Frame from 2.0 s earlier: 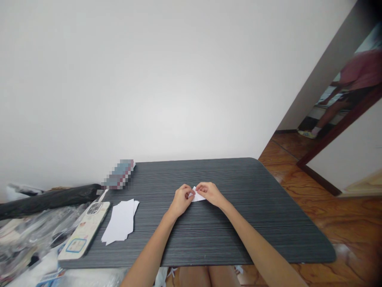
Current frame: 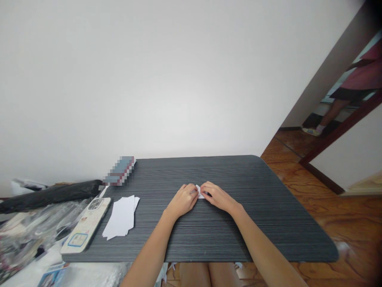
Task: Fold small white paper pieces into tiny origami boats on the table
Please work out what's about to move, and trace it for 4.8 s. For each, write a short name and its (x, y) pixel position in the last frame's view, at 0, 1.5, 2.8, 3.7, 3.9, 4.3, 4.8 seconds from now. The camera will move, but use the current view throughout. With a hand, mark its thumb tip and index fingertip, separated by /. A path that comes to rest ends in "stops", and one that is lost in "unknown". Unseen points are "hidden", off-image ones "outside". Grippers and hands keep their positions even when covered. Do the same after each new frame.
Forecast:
left hand: (199, 196)/(201, 196) (191, 191)/(194, 191) (195, 190)/(193, 186) (197, 188)/(195, 188) (197, 188)/(196, 191) (197, 190)/(196, 193) (195, 188)/(196, 189)
right hand: (203, 193)/(200, 197) (202, 191)/(204, 190) (204, 187)/(200, 186) (198, 187)/(198, 190) (198, 188)/(200, 193) (198, 194)/(199, 196) (201, 188)/(199, 191)

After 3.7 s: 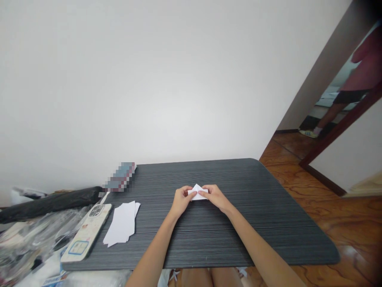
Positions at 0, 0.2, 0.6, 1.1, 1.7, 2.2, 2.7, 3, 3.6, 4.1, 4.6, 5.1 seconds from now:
left hand: (197, 192)/(195, 192) (197, 193)/(197, 195) (197, 194)/(197, 197) (195, 193)/(197, 193) (197, 200)/(197, 203) (194, 196)/(194, 199) (195, 198)/(195, 199) (195, 198)/(195, 199) (199, 202)/(200, 201) (197, 197)/(200, 197) (198, 192)/(201, 193) (198, 193)/(201, 193)
right hand: (198, 192)/(198, 194) (198, 192)/(200, 198) (198, 198)/(200, 201) (201, 192)/(200, 195) (202, 199)/(201, 202) (200, 195)/(200, 196) (202, 197)/(203, 199) (202, 197)/(204, 198) (203, 199)/(200, 200) (203, 193)/(200, 194) stops

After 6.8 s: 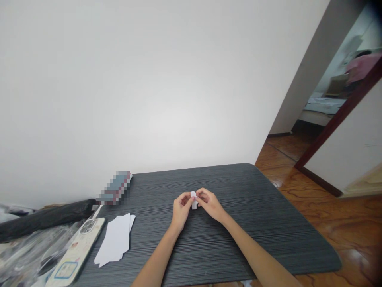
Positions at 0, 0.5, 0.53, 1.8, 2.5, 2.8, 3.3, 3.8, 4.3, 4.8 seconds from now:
small folded white paper: (194, 199) (196, 196) (196, 196) (198, 190) (200, 189) (201, 190) (202, 189) (202, 192) (202, 192) (204, 197)
right hand: (195, 198)/(196, 197) (201, 197)/(195, 193) (202, 197)/(195, 193) (199, 197)/(197, 197) (197, 195)/(199, 193) (197, 196)/(197, 191) (197, 195)/(198, 189) (197, 197)/(201, 183) (198, 195)/(199, 192) (198, 198)/(197, 199)

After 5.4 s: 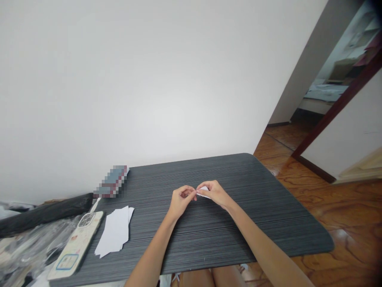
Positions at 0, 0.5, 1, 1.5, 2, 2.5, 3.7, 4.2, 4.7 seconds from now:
small folded white paper: (202, 191) (202, 191) (196, 185) (196, 183) (194, 183) (194, 183) (196, 185) (198, 188) (197, 185)
left hand: (197, 192)/(197, 193) (197, 194)/(195, 190) (194, 192)/(193, 191) (193, 190)/(193, 190) (189, 189)/(191, 190) (187, 189)/(190, 190) (188, 190)/(192, 188) (190, 194)/(195, 189) (190, 190)/(194, 190)
right hand: (197, 192)/(196, 192) (197, 192)/(196, 184) (199, 184)/(200, 177) (201, 181)/(202, 178) (201, 183)/(200, 180) (201, 184)/(199, 183) (202, 183)/(202, 182) (203, 186)/(204, 185) (203, 182)/(200, 183)

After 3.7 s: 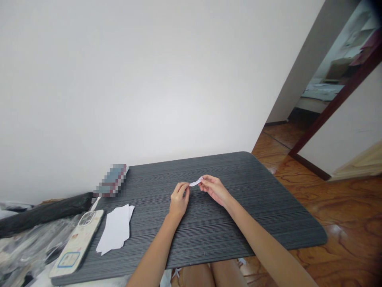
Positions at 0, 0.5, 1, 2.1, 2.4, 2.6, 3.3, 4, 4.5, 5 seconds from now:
small folded white paper: (196, 183) (197, 186) (197, 182) (194, 181) (193, 184) (193, 183) (194, 186) (194, 188) (191, 190) (194, 188)
left hand: (188, 188)/(191, 186) (190, 192)/(194, 186) (190, 188)/(193, 187) (189, 186)/(189, 184) (188, 187)/(189, 185) (187, 186)/(190, 185) (189, 189)/(191, 187) (192, 189)/(189, 184) (196, 193)/(196, 187) (198, 194)/(195, 187)
right hand: (201, 181)/(201, 180) (202, 184)/(203, 183) (202, 180)/(200, 181) (201, 184)/(198, 181) (200, 183)/(199, 184) (199, 183)/(198, 179) (199, 186)/(198, 186) (198, 185)/(198, 186) (195, 185)/(197, 186) (194, 190)/(193, 182)

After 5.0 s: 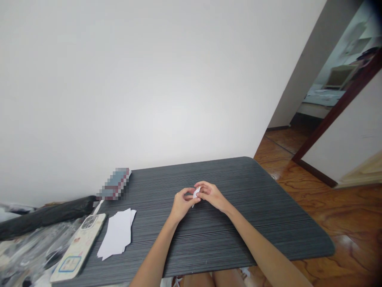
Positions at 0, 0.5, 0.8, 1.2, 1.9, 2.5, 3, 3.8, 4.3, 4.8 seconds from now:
left hand: (200, 199)/(197, 192) (198, 196)/(196, 191) (198, 194)/(197, 190) (195, 192)/(197, 192) (196, 195)/(196, 189) (198, 195)/(198, 192) (198, 194)/(201, 195) (200, 196)/(198, 201) (195, 191)/(193, 187) (196, 191)/(190, 182)
right hand: (197, 195)/(195, 186) (197, 196)/(193, 189) (198, 193)/(193, 188) (200, 193)/(195, 195) (198, 194)/(197, 195) (198, 191)/(197, 189) (198, 193)/(200, 193) (200, 188)/(202, 190) (199, 191)/(199, 190) (198, 191)/(198, 192)

